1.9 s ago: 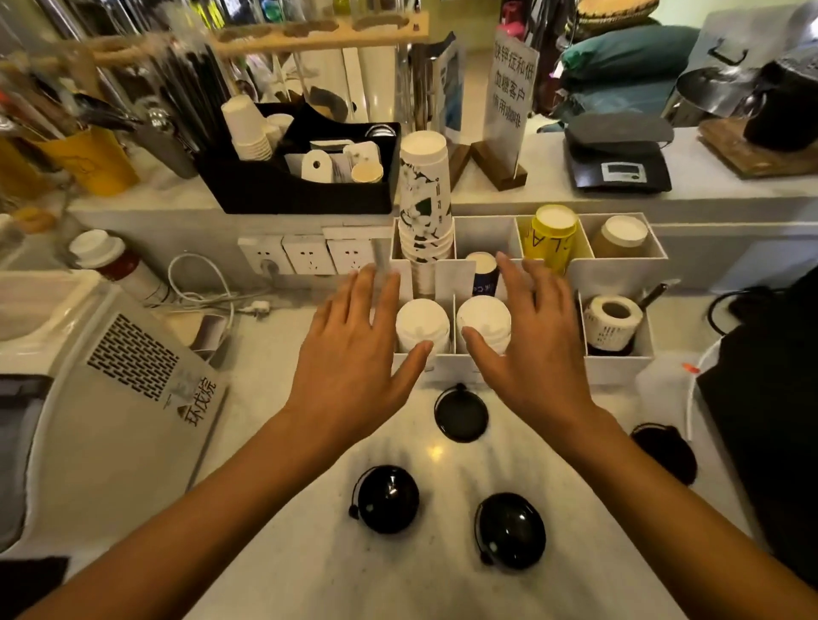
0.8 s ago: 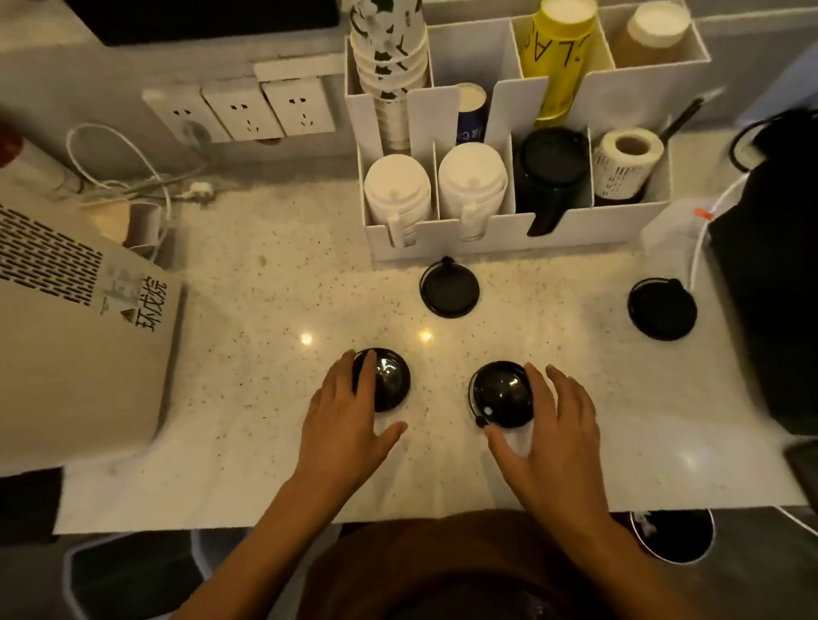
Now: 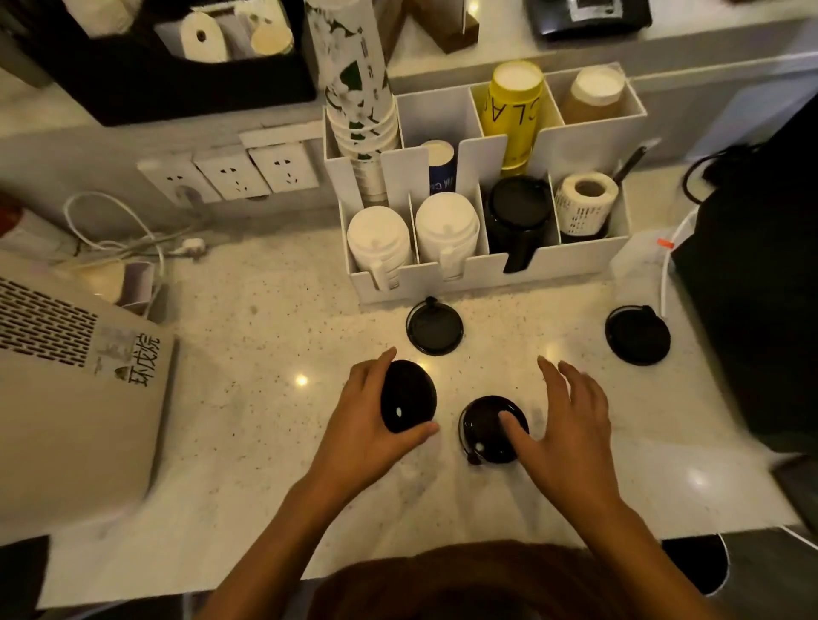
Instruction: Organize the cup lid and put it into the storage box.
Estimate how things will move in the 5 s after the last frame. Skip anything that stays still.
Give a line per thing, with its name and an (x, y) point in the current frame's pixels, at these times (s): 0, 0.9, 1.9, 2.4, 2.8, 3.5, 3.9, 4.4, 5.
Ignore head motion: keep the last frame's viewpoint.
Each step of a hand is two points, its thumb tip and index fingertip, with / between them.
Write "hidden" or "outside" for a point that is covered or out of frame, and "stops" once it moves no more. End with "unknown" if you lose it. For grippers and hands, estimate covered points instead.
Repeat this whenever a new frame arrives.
black plastic cup lid: (408, 396) (459, 434) (459, 333) (471, 327) (441, 343) (413, 361) (412, 367) (412, 371) (419, 370)
black plastic cup lid: (435, 327) (435, 327) (435, 327) (435, 330) (415, 372) hidden hidden hidden hidden
left hand: (439, 426)/(396, 347) (475, 466)/(435, 368) (448, 367)/(402, 300) (449, 351)/(411, 296) (439, 392)/(403, 332) (431, 396)/(394, 341) (429, 402)/(400, 347) (428, 412)/(400, 350) (400, 346)/(382, 322)
right hand: (503, 416)/(543, 362) (465, 406)/(440, 415) (445, 367)/(483, 317) (458, 362)/(495, 317) (433, 380)/(461, 333) (409, 395)/(436, 351) (411, 397)/(435, 353) (440, 353)/(455, 335) (435, 335)/(447, 337)

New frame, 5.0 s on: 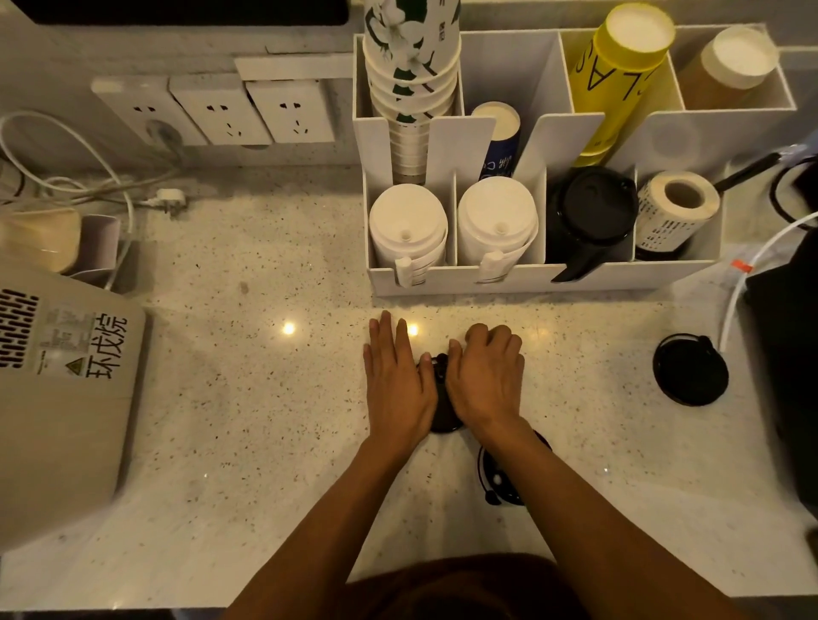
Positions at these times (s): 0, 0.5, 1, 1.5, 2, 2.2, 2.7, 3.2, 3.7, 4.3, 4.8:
black plastic cup lid: (506, 473) (506, 473) (506, 473) (506, 473) (506, 473) (529, 498) (526, 491) (540, 572) (544, 603) (496, 540) (468, 474)
left hand: (418, 354)/(398, 321) (439, 393)/(428, 347) (443, 415)/(422, 358) (435, 408)/(421, 357) (462, 416)/(425, 354) (464, 416)/(424, 353) (441, 516)/(394, 436) (514, 590)/(473, 468) (537, 617)/(487, 477) (503, 538)/(455, 440) (485, 498)/(436, 411)
right hand: (459, 345)/(472, 346) (460, 353)/(454, 340) (437, 382)/(459, 350) (408, 434)/(452, 382) (484, 439)/(522, 375) (501, 483)/(522, 408) (502, 507)/(509, 426) (539, 510)/(488, 467) (540, 477)/(471, 482) (445, 555)/(483, 448) (443, 503)/(475, 410)

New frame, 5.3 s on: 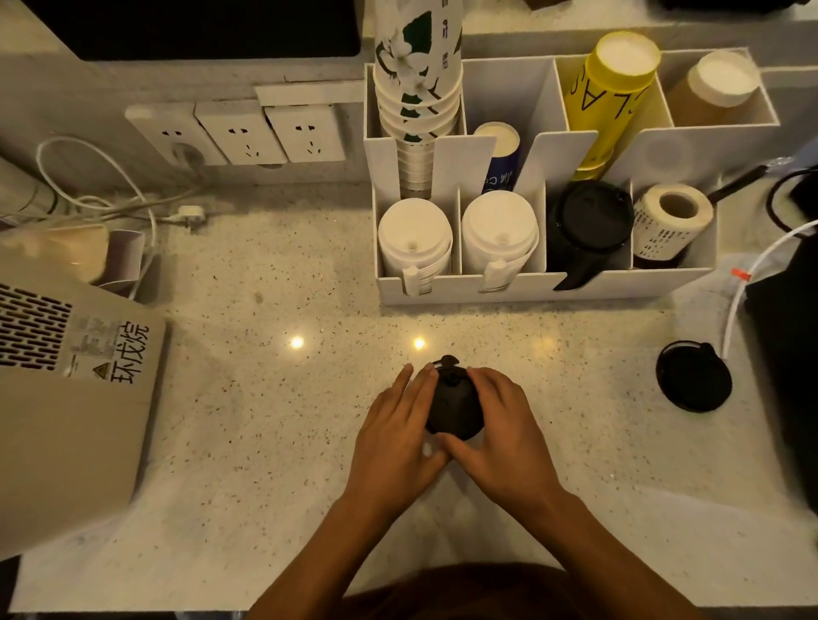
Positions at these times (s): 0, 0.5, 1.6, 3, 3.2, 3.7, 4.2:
black plastic cup lid: (454, 403) (450, 400) (451, 419) (452, 416) (452, 417) (451, 413) (469, 449)
left hand: (456, 435)/(430, 370) (453, 430)/(430, 369) (426, 407)/(406, 371) (439, 413)/(431, 375) (438, 413)/(430, 375) (439, 408)/(416, 371) (461, 431)/(457, 418)
right hand: (436, 432)/(465, 368) (435, 425)/(462, 367) (473, 399)/(473, 380) (473, 381)/(466, 386) (473, 398)/(466, 391) (471, 403)/(469, 391) (493, 413)/(481, 408)

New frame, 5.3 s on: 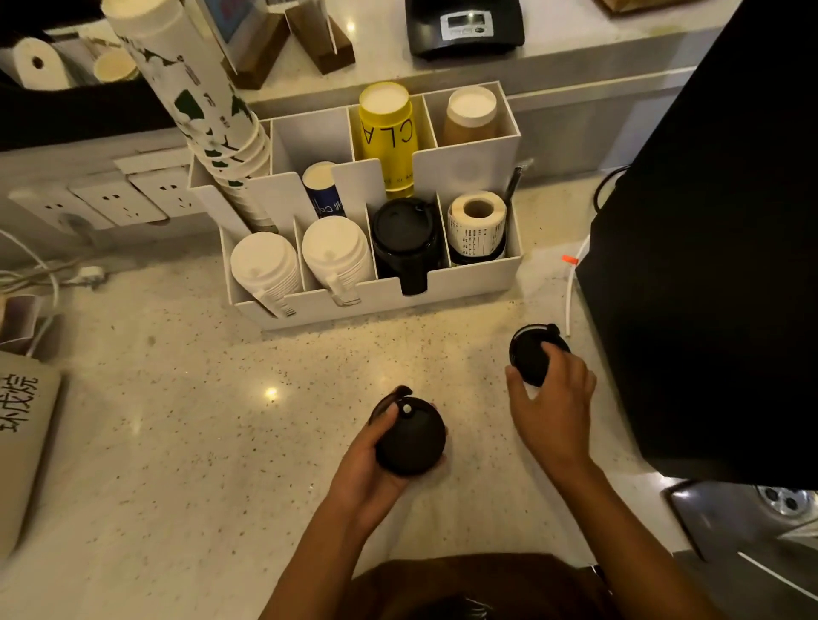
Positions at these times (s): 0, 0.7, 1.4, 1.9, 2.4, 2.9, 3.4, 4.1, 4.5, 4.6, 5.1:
black plastic cup lid: (409, 436) (379, 437) (369, 454) hidden hidden hidden hidden hidden hidden hidden hidden
black plastic cup lid: (538, 354) (522, 358) (402, 460) (401, 460) (402, 462) (421, 468) (418, 476) (409, 445) (407, 453) (410, 456) (405, 488)
left hand: (406, 417)/(415, 401) (353, 419)/(391, 415) (365, 433)/(405, 425) (365, 435)/(406, 429) (391, 436)/(412, 429) (416, 442)/(427, 425) (411, 444)/(421, 426) (429, 481)/(413, 432) (426, 485)/(410, 441) (416, 476)/(407, 443) (376, 477)/(385, 446)
right hand: (510, 370)/(547, 346) (493, 384)/(537, 342) (369, 516)/(407, 423) (369, 509)/(408, 421) (374, 510)/(409, 420) (419, 403)/(408, 432) (423, 414)/(418, 446) (440, 410)/(426, 424) (439, 427)/(427, 426) (443, 427)/(429, 428) (429, 459)/(409, 462)

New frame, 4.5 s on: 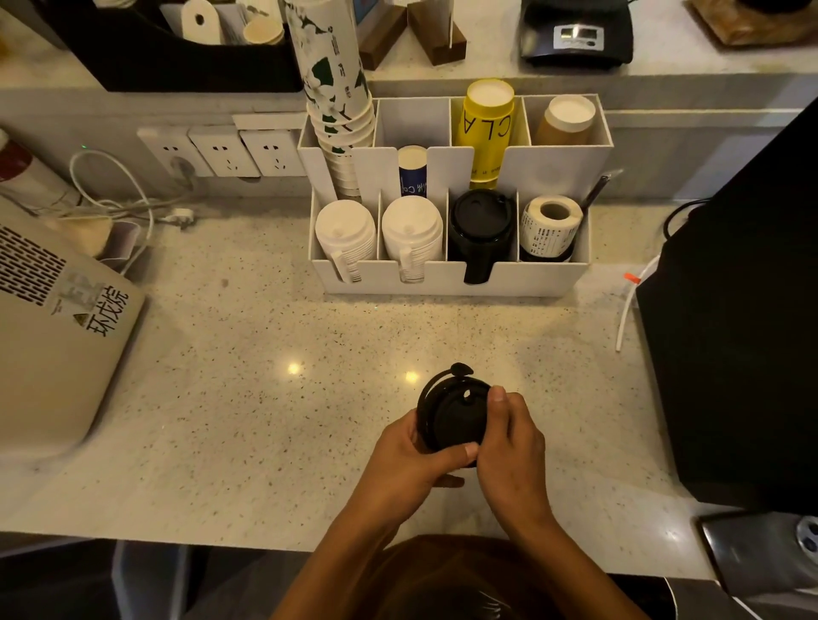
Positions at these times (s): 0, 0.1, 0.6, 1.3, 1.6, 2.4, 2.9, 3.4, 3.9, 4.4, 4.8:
black plastic cup lid: (458, 418) (461, 420) (452, 448) (468, 388) (470, 356) (488, 217) (494, 209) (494, 212) (492, 212) (483, 211) (483, 211)
left hand: (475, 447)/(462, 408) (469, 436)/(460, 408) (432, 429)/(440, 405) (499, 419)/(464, 345) (497, 382)/(463, 312) (498, 249)/(483, 179) (503, 236)/(489, 174) (507, 237)/(486, 176) (508, 234)/(487, 173) (494, 273)/(462, 222) (472, 352)/(449, 292)
right hand: (499, 395)/(481, 397) (502, 395)/(482, 399) (482, 423)/(458, 426) (480, 382)/(469, 384) (484, 347)/(470, 349) (500, 332)/(551, 317) stops

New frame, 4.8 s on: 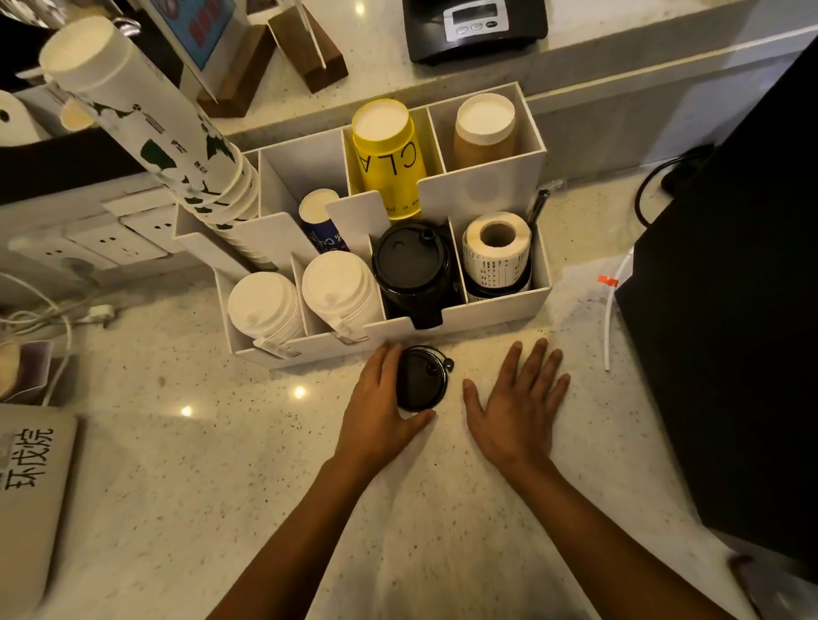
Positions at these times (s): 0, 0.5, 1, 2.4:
black plastic cup lid: (421, 377) (424, 384) (431, 375) (417, 257)
left hand: (441, 413)/(402, 345) (454, 413)/(402, 353) (451, 409)/(393, 338) (406, 275)/(388, 221)
right hand: (471, 381)/(523, 347) (490, 373)/(501, 354) (459, 374)/(462, 353) (424, 262)/(447, 228)

